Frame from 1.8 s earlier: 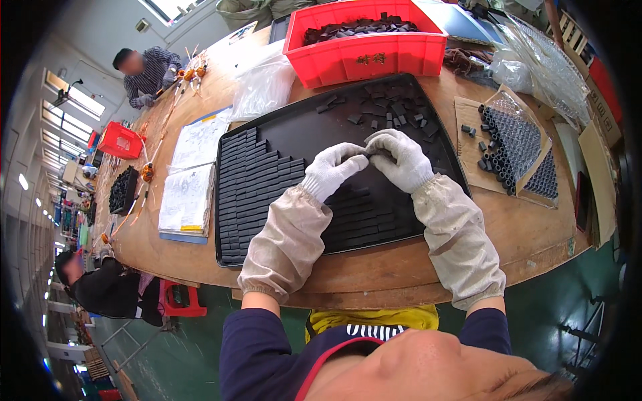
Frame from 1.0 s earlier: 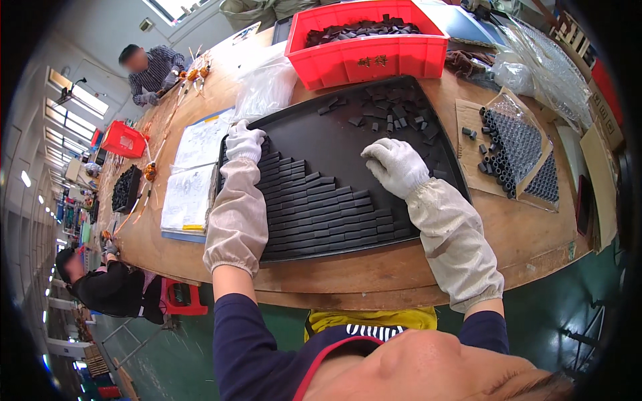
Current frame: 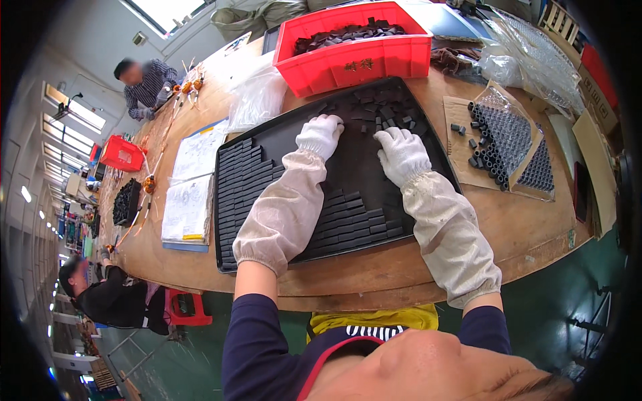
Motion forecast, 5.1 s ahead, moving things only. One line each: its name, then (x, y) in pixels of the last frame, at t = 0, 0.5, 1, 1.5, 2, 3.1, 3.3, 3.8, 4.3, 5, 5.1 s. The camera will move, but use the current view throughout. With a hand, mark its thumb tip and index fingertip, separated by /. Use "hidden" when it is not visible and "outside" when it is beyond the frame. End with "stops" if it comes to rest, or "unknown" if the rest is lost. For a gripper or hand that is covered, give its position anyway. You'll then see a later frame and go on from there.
flat black rubber sleeve: hidden hidden hidden hidden (348, 159) (346, 160) (347, 161) (350, 163) (348, 168) (321, 147) (289, 133)
small dark gray tube: (364, 129) (364, 129) (364, 129) (361, 143) (357, 157) (357, 158) (357, 159) (356, 162) (354, 167) hidden hidden
left hand: (341, 129)/(338, 122) (344, 140)/(342, 137) (353, 133)/(352, 127) (361, 129)/(360, 125) (344, 159)/(347, 162) (335, 158)/(346, 151) (340, 159)/(347, 153) (342, 162)/(357, 148) (346, 169)/(358, 150) (315, 151)/(319, 140) (284, 136)/(285, 126)
right hand: (381, 153)/(380, 138) (381, 153)/(378, 130) (377, 143)/(376, 136) (378, 138)/(376, 130) (357, 168)/(352, 147) (359, 164)/(358, 152) (361, 166)/(359, 153) (358, 170)/(354, 154) (360, 175)/(352, 160) stops

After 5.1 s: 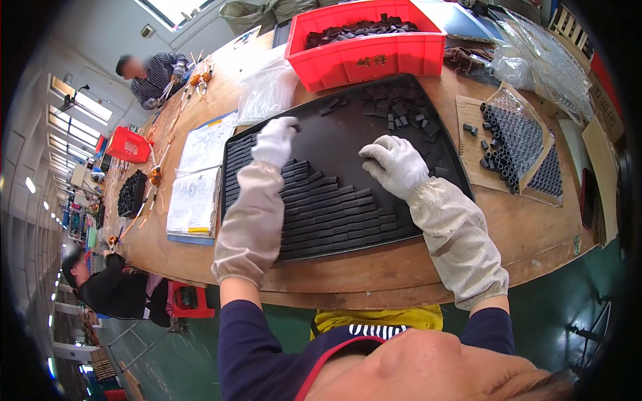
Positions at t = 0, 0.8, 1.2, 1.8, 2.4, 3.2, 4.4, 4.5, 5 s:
left hand: (292, 130)/(293, 120) (262, 139)/(269, 135) (285, 141)/(288, 122) (350, 178)/(355, 167) (352, 179)/(353, 169) stops
right hand: (368, 168)/(366, 156) (363, 166)/(362, 158) (367, 164)/(361, 156) (352, 180)/(348, 140) (357, 178)/(349, 143) (365, 168)/(352, 145) (381, 147)/(355, 138) (380, 149)/(353, 141) (369, 153)/(348, 142)

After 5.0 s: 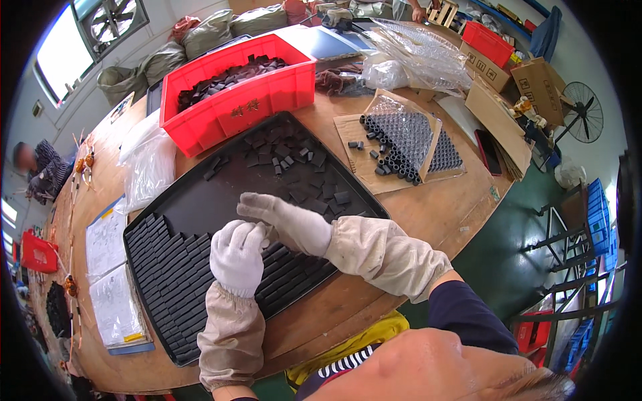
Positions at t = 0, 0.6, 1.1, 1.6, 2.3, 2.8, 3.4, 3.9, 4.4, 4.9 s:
flat black rubber sleeve: (210, 174) (210, 174) (210, 174) (210, 174) (210, 174) hidden hidden hidden hidden (264, 205)
left hand: (262, 240)/(261, 229) (258, 240)/(260, 231) (263, 240)/(262, 232) (265, 238)/(259, 231) (262, 240)/(260, 229) (268, 235)/(262, 223) (222, 188)/(212, 169) (213, 183)/(209, 173) (214, 182)/(211, 180) (260, 210)/(256, 200)
right hand: (269, 205)/(243, 201) (260, 213)/(238, 208) (265, 218)/(243, 209) (266, 217)/(245, 205) (268, 201)/(242, 200) (270, 210)/(248, 203) (315, 156)/(304, 139) (306, 161)/(302, 157) (293, 160)/(290, 152) (276, 206)/(270, 199)

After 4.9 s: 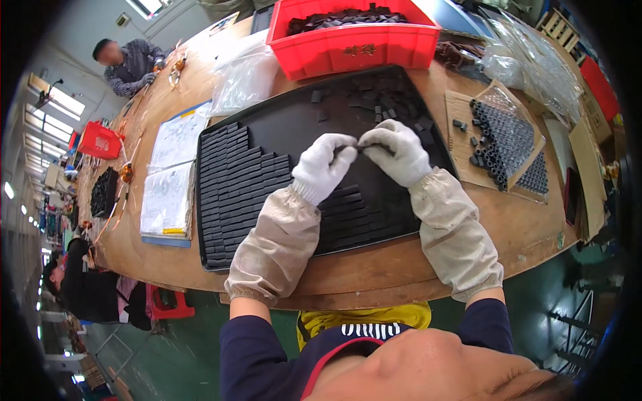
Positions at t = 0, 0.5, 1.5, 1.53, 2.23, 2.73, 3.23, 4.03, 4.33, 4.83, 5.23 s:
left hand: (352, 149)/(350, 138) (341, 151)/(345, 146) (338, 159)/(343, 152) (336, 158)/(341, 151) (224, 133)/(226, 124) (232, 128)/(238, 120) (331, 163)/(343, 132) (355, 154)/(360, 152) (357, 157)/(365, 160) (352, 158)/(358, 151) (354, 160)/(361, 149)
right hand: (369, 152)/(366, 142) (360, 151)/(356, 134) (349, 166)/(349, 155) (348, 165)/(348, 154) (390, 143)/(367, 127) (368, 152)/(352, 139) (357, 169)/(352, 150) (367, 150)/(357, 132) (365, 158)/(356, 139) (400, 130)/(395, 119) (389, 141)/(390, 129)

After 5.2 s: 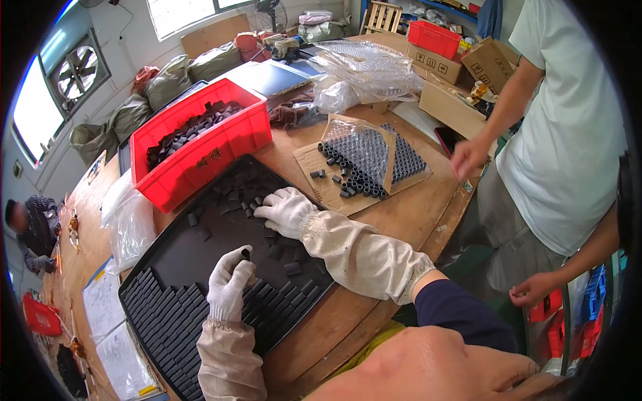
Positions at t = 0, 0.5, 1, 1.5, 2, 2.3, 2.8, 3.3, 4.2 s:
flat black rubber sleeve: (246, 254) (245, 252) (241, 245) (244, 245) (242, 250) (245, 255) (249, 250) (168, 258) hidden
small dark gray tube: hidden hidden (249, 212) (249, 212) (245, 245) (249, 253) (252, 246) hidden hidden
left hand: (245, 262)/(246, 249) (245, 259)/(248, 247) (242, 255)/(242, 243) (245, 255)/(245, 243) (244, 259)/(239, 250) (248, 263)/(241, 252) (250, 256)/(249, 249) (169, 267)/(165, 255) (191, 260)/(187, 244)
right hand: (268, 225)/(263, 215) (272, 213)/(267, 206) (272, 206)/(262, 199) (269, 214)/(256, 207) (251, 248)/(241, 237) (257, 252)/(243, 246) (255, 249)/(237, 243) (254, 227)/(244, 218) (268, 191)/(263, 184)

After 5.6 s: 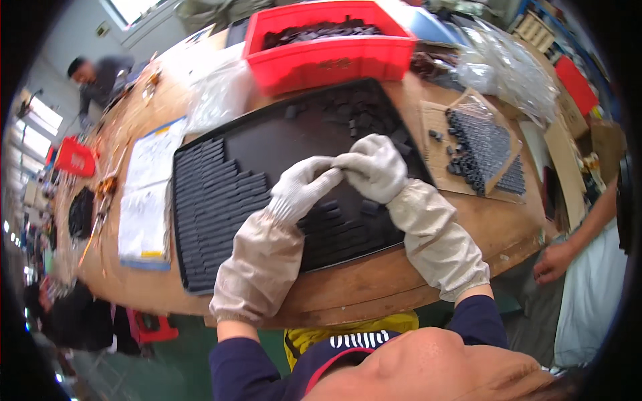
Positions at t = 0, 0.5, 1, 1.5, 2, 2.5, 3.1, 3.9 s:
flat black rubber sleeve: (291, 112) (291, 112) (291, 112) (291, 112) (291, 112) (291, 112) (306, 129) (332, 156)
left hand: (340, 174)/(339, 165) (323, 164)/(323, 160) (334, 167)/(338, 164) (330, 168)/(330, 155) (212, 139)/(214, 131) (213, 145)/(225, 133) (299, 112)/(284, 111) (327, 164)/(323, 163)
right hand: (348, 172)/(340, 164) (340, 164)/(344, 150) (344, 164)/(345, 153) (347, 169)/(343, 159) (348, 160)/(346, 154) (352, 156)/(349, 149) (383, 130)/(381, 121) (354, 147)/(360, 137)

